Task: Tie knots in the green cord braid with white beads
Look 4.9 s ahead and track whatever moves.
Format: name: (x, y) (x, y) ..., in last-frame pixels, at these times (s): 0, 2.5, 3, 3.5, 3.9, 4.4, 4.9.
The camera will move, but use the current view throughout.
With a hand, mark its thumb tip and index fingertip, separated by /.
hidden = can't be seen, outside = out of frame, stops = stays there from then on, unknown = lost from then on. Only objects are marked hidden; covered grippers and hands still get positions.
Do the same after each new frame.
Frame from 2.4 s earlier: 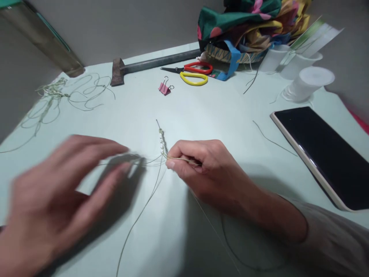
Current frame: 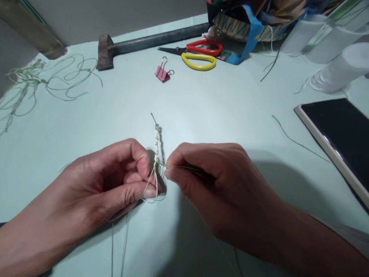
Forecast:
green cord braid with white beads: (157, 144) (158, 154) (158, 144) stops
right hand: (174, 170)/(183, 196) (165, 171)/(177, 199) (163, 167)/(180, 198) (161, 171)/(174, 205) (161, 184)/(165, 206) (173, 175)/(176, 200) (160, 176)/(184, 198)

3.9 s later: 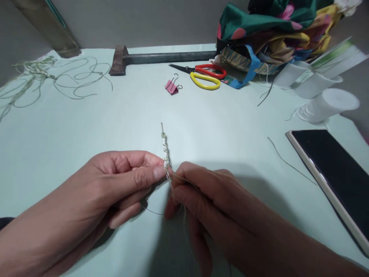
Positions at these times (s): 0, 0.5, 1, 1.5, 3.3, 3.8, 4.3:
green cord braid with white beads: (165, 151) (165, 152) (164, 151) (164, 152) (151, 179) (164, 142) (160, 152)
left hand: (169, 182)/(161, 194) (172, 187)/(163, 191) (162, 173)/(156, 181) (164, 179)/(154, 187) unknown
right hand: (164, 193)/(167, 216) (177, 185)/(177, 211) (168, 185)/(191, 209) (199, 180)/(211, 206) (147, 225)/(152, 224) unknown

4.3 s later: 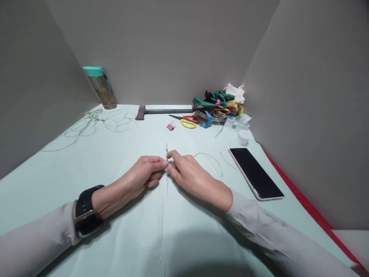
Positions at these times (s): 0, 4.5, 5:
right hand: (168, 166)/(164, 163) (182, 165)/(181, 169) (164, 172)/(155, 166)

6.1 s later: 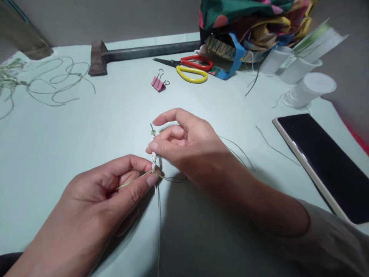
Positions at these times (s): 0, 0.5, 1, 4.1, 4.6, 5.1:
left hand: (163, 174)/(149, 180) (155, 181)/(146, 176) (167, 159)/(161, 164) unknown
right hand: (151, 146)/(152, 128) (155, 145)/(154, 130) (148, 136)/(147, 115) unknown

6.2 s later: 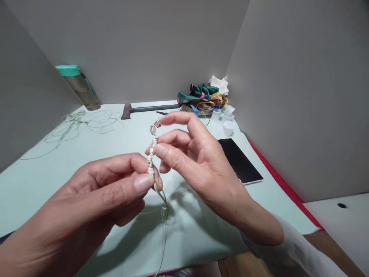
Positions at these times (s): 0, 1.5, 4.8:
green cord braid with white beads: (152, 153) (151, 143) (152, 157)
left hand: (155, 171)/(145, 195) (151, 168)/(146, 179) (150, 177)/(146, 189)
right hand: (143, 153)/(161, 130) (156, 173)/(161, 185) (161, 168)/(168, 177)

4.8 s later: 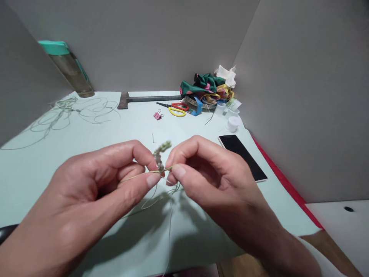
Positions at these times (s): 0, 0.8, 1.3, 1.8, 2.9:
green cord braid with white beads: (159, 155) (171, 144) (168, 141) (166, 145) (167, 151)
right hand: (170, 167)/(180, 180) (153, 188)/(164, 173) (151, 174)/(171, 174) (152, 169)/(175, 174) (163, 174)/(169, 176)

